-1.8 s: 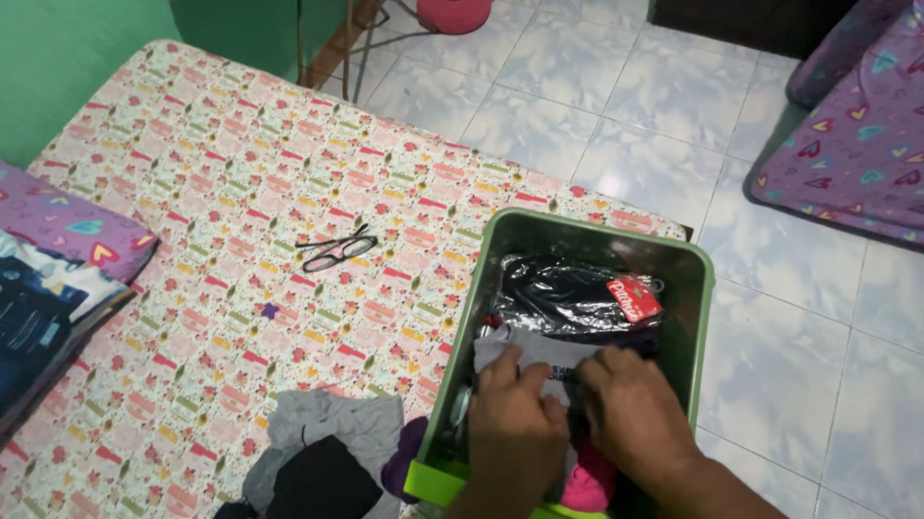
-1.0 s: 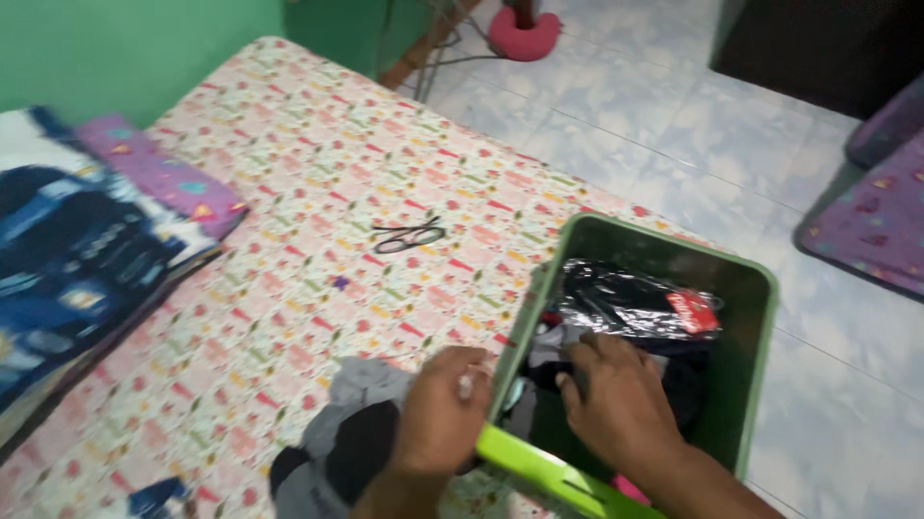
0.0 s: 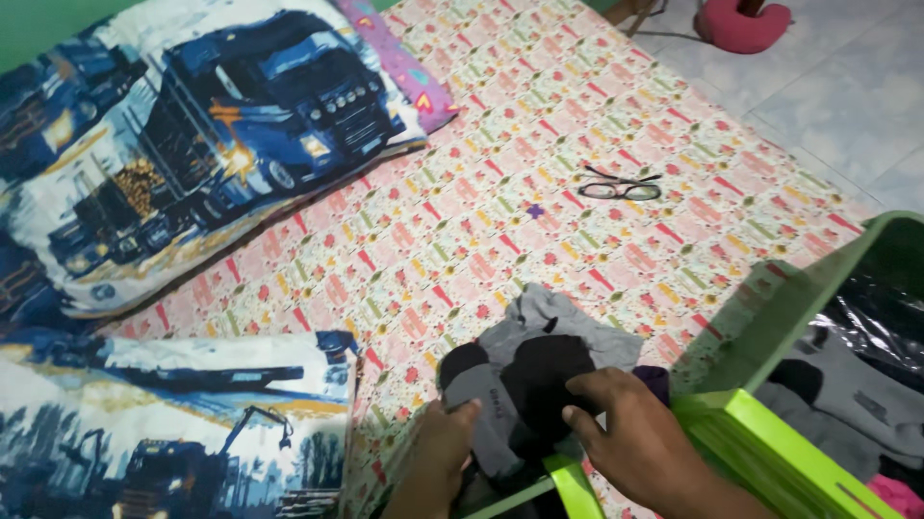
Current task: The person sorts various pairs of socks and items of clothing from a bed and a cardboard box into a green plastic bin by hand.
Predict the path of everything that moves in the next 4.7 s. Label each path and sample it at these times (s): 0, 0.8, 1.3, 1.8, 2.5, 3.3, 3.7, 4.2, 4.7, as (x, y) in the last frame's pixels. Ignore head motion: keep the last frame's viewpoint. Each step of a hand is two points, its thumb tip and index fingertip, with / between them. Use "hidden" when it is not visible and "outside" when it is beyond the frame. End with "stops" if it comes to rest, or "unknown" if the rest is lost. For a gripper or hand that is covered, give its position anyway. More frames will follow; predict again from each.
gray sock with black toe and heel: (479, 407) (483, 358) (531, 269) (821, 278) outside (904, 425) outside outside outside
gray sock with black toe and heel: hidden hidden (614, 278) outside outside outside hidden outside hidden
left hand: (474, 403)/(455, 405) (471, 342)/(460, 344) (483, 234)/(524, 218) (768, 204)/(802, 158) (890, 256)/outside (912, 310)/(915, 256) outside outside outside
right hand: (565, 412)/(572, 382) (565, 391)/(573, 372) (666, 323)/(662, 322) outside outside unknown

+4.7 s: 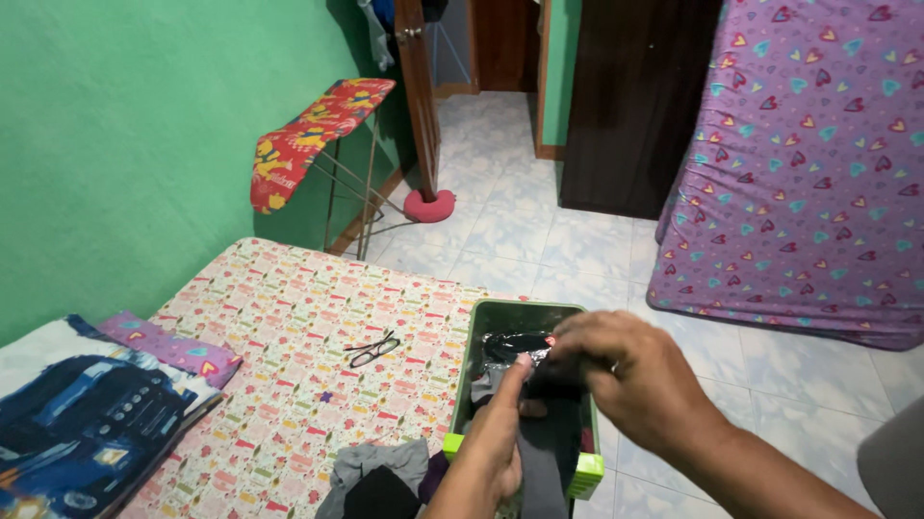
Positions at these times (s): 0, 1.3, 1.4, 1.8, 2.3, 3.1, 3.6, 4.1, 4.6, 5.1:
gray sock with black toe and heel: (531, 454) (581, 421) (585, 400) (584, 392) (627, 400) (630, 443) (632, 438) (639, 412) (626, 416) (653, 432)
gray sock with black toe and heel: (560, 411) (623, 375) (645, 365) (708, 392) (697, 448) (699, 471) (694, 460) (724, 443) (729, 433) (758, 433)
left hand: (520, 360)/(541, 395) (569, 334)/(583, 349) (548, 328)/(577, 341) (554, 354)/(549, 311) (612, 354)/(592, 298) (635, 376)/(633, 377) (621, 372)/(618, 384) (642, 378)/(624, 361) (603, 321)/(631, 338) (642, 344)/(640, 345)
right hand: (590, 367)/(558, 352) (647, 374)/(635, 369) (672, 356)/(663, 350) (736, 367)/(720, 345) (637, 357)/(646, 365) (658, 386)/(642, 381) (657, 380)/(651, 373) (668, 340)/(663, 356) (698, 344)/(682, 364) (709, 348)/(701, 362)

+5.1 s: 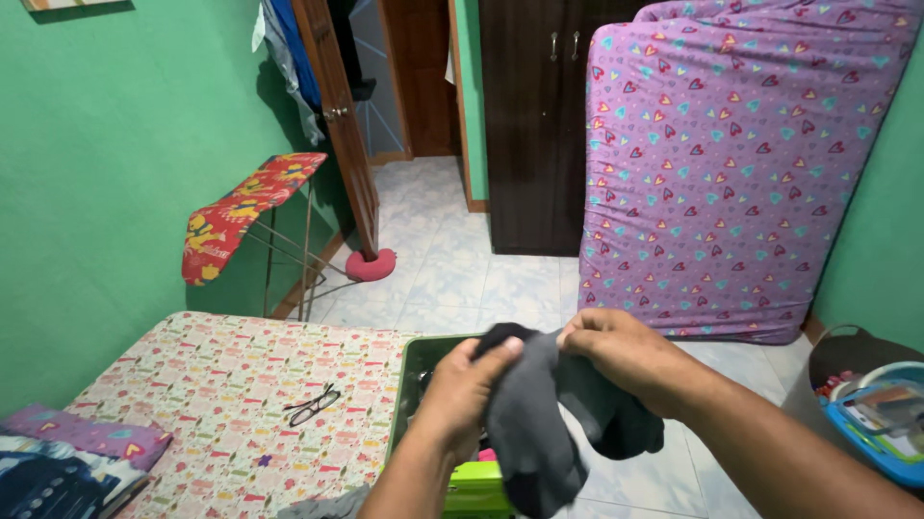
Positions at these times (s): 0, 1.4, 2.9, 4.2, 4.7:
gray sock with black toe and heel: (530, 418) (607, 390) (569, 375) (600, 385) (591, 386)
gray sock with black toe and heel: (606, 404) (663, 388) (601, 352) (642, 380) (629, 381)
left hand: (510, 345)/(516, 347) (586, 310)/(574, 297) (555, 319)/(561, 322) (592, 322)/(625, 327) (570, 325)/(613, 328)
right hand: (564, 340)/(561, 353) (610, 351)/(598, 348) (628, 416)/(604, 401) (648, 296)/(633, 313) (634, 299)/(620, 326)

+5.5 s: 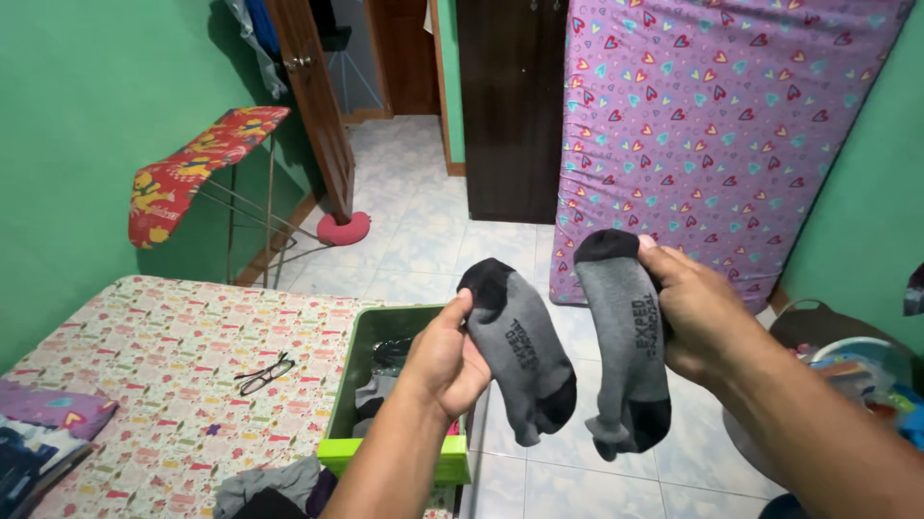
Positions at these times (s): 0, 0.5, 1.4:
gray sock with black toe and heel: (520, 346) (451, 369) (314, 320)
gray sock with black toe and heel: (624, 343) (494, 361) (345, 334)
left hand: (465, 290)/(506, 289) (451, 297)/(478, 302) (324, 311)/(358, 323)
right hand: (642, 236)/(616, 247) (506, 276)/(495, 298) (328, 353)/(343, 323)

